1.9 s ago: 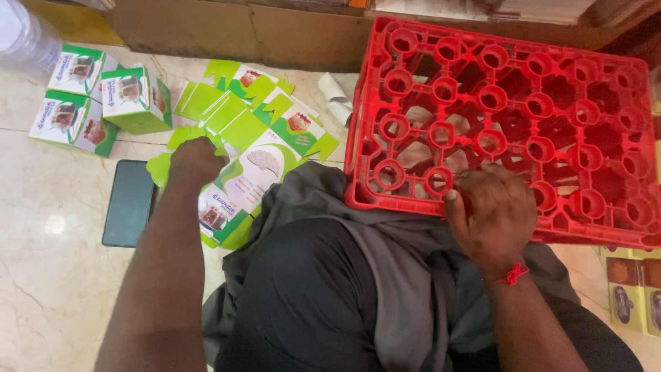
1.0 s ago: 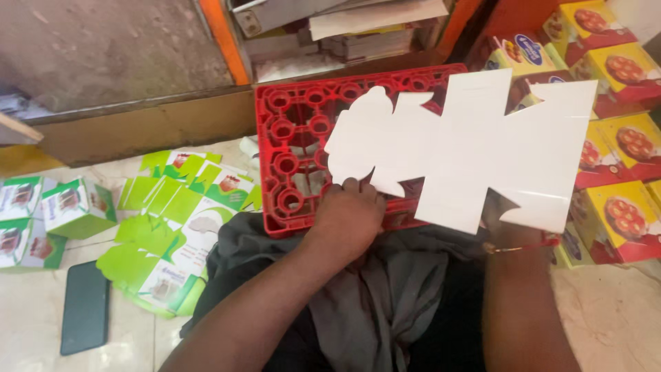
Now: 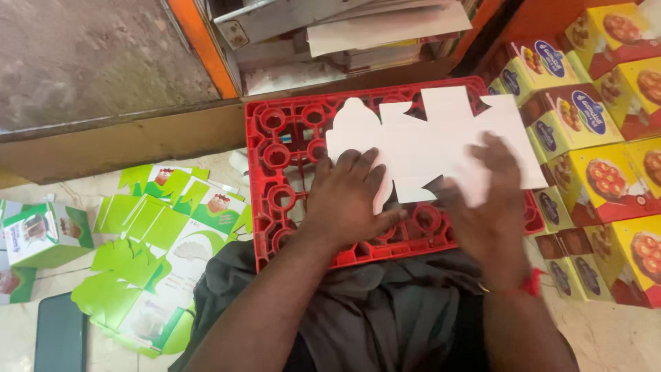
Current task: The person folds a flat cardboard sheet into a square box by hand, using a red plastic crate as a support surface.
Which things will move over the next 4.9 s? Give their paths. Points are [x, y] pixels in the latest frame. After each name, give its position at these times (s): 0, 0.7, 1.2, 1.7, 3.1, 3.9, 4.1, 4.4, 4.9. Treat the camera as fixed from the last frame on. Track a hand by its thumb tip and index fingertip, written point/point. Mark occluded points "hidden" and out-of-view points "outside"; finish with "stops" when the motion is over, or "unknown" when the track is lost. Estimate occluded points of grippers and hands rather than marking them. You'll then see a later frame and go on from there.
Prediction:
green and white die-cut cardboard box blank: [432, 145] [429, 141] [405, 163] [383, 153] [376, 149] [381, 157] stops
left hand: [399, 214]/[378, 169] [393, 206]/[370, 160] [379, 197]/[355, 190] [360, 191]/[339, 183] [359, 231]/[352, 228] [364, 235]/[362, 233] [364, 239]/[368, 234] [368, 239]/[368, 238] [374, 242]/[366, 231]
right hand: [445, 188]/[489, 151] [387, 203]/[386, 163] [387, 249]/[397, 211] [388, 262]/[383, 222] [389, 233]/[398, 222] [394, 252]/[391, 236] [393, 254]/[390, 239] [397, 246]/[392, 237] [395, 241]/[405, 231]

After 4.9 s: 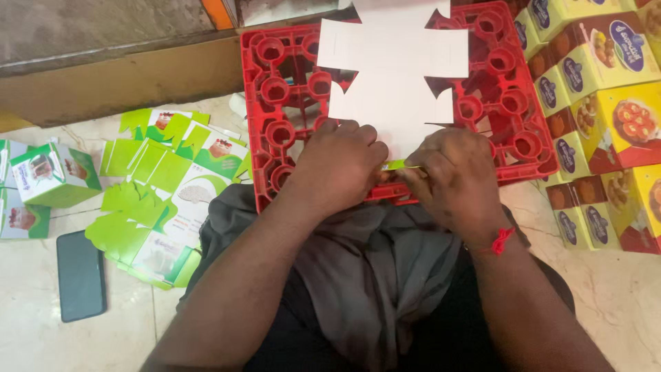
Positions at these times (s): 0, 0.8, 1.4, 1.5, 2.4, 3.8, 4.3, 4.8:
green and white die-cut cardboard box blank: [393, 81] [434, 98] [463, 127] [463, 129] [474, 136] [464, 129] [460, 125] [461, 125]
left hand: [381, 173]/[374, 161] [379, 171]/[364, 146] [397, 204]/[386, 170] [387, 211]/[384, 167] [403, 146]/[387, 141] [381, 150]/[372, 120] [365, 151]/[365, 115] [359, 145]/[362, 120]
right hand: [403, 171]/[414, 159] [410, 186]/[419, 160] [405, 192]/[410, 153] [401, 191]/[409, 154] [411, 162]/[409, 152] [386, 202]/[387, 156] [387, 198]/[392, 149] [385, 201]/[389, 149]

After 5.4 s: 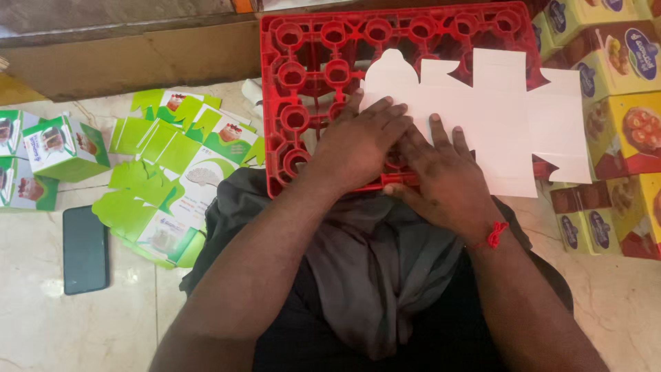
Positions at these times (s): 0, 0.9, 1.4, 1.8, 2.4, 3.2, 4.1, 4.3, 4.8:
green and white die-cut cardboard box blank: [473, 116] [460, 116] [460, 116] [460, 114] [457, 116] [458, 116] [453, 115] stops
left hand: [390, 139]/[406, 115] [386, 146]/[374, 111] [385, 148]/[374, 114] [383, 148]/[373, 114] [380, 149]/[371, 118] [380, 148]/[376, 120] [412, 181]/[398, 122] [414, 181]/[398, 124] [412, 194]/[397, 129]
right hand: [388, 191]/[402, 134] [383, 193]/[385, 139] [386, 193]/[387, 139] [397, 198]/[401, 142] [426, 159]/[423, 151] [414, 153]/[415, 124] [396, 199]/[420, 138] [411, 197]/[436, 141] [394, 196]/[408, 131]

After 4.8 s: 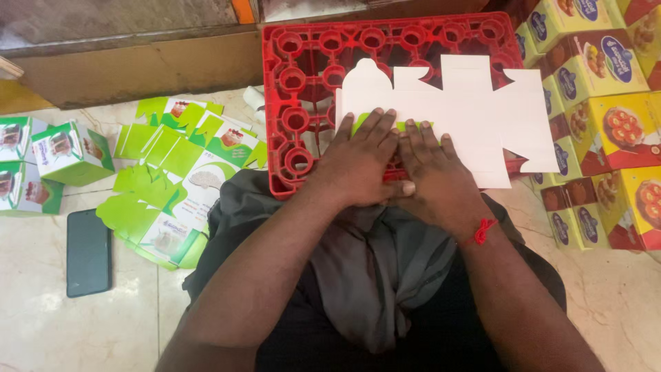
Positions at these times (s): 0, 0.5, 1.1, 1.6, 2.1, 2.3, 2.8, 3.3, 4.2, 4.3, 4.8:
green and white die-cut cardboard box blank: [446, 117] [444, 114] [424, 113] [411, 115] [407, 117] [405, 116] [401, 115] stops
left hand: [410, 193]/[394, 131] [404, 181]/[390, 132] [421, 193]/[411, 130] [399, 176]/[388, 130] [396, 172]/[386, 132] [396, 173]/[384, 133] [392, 183]/[384, 136] [391, 180]/[385, 137] [397, 193]/[395, 149] [397, 195]/[395, 147] [393, 189]/[394, 146]
right hand: [392, 196]/[405, 133] [411, 190]/[426, 135] [413, 195]/[416, 138] [462, 189]/[453, 146] [440, 137]/[473, 105] [438, 134]/[459, 117] [393, 185]/[410, 131] [380, 194]/[406, 131] [410, 204]/[439, 136] [401, 206]/[434, 132] [397, 199]/[414, 137]

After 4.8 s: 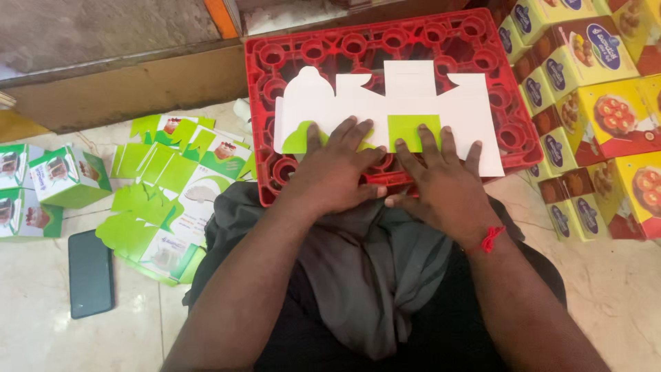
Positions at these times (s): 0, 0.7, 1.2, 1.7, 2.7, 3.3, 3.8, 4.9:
green and white die-cut cardboard box blank: [385, 122] [354, 121] [353, 122] [352, 122] [331, 119] [340, 92] [357, 107] [348, 159]
left hand: [382, 195]/[381, 152] [386, 177]/[380, 139] [385, 179]/[378, 142] [384, 180]/[378, 141] [393, 160]/[391, 156] [411, 165]/[392, 136] [370, 163]/[358, 103] [294, 172]/[317, 148]
right hand: [388, 205]/[402, 143] [437, 188]/[437, 142] [435, 148]/[442, 131] [439, 163]/[440, 145] [426, 163]/[436, 154] [446, 153]/[456, 152] [409, 237]/[428, 205] [448, 151]/[445, 116]

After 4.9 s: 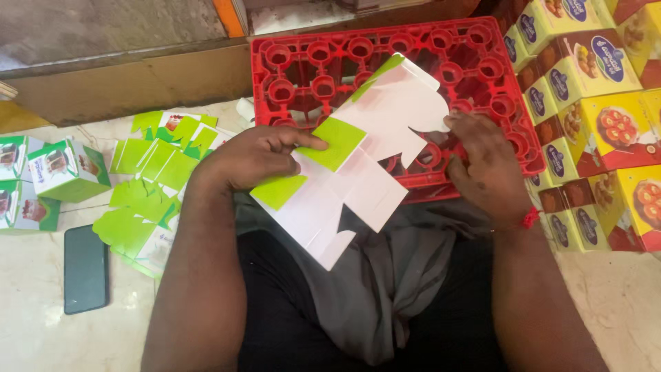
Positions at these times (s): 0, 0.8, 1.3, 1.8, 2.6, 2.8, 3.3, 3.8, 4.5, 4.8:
green and white die-cut cardboard box blank: [351, 160] [336, 139] [324, 137] [321, 143] [327, 136] [326, 137] [329, 131] stops
left hand: [297, 171]/[321, 148] [404, 185]/[407, 151] [391, 171]/[388, 169] [391, 149]/[381, 142] [357, 157]/[356, 131] [359, 158]/[357, 132] [361, 181]/[355, 168] [361, 150]/[347, 133] [336, 158]/[326, 123] [339, 159]/[331, 123]
right hand: [452, 155]/[450, 120] [426, 165]/[431, 149] [441, 162]/[434, 148] [409, 175]/[414, 143] [381, 203]/[391, 148] [370, 200]/[380, 149] [381, 194]/[388, 149] [383, 187]/[390, 151] [372, 184]/[374, 156] [355, 200]/[366, 158]

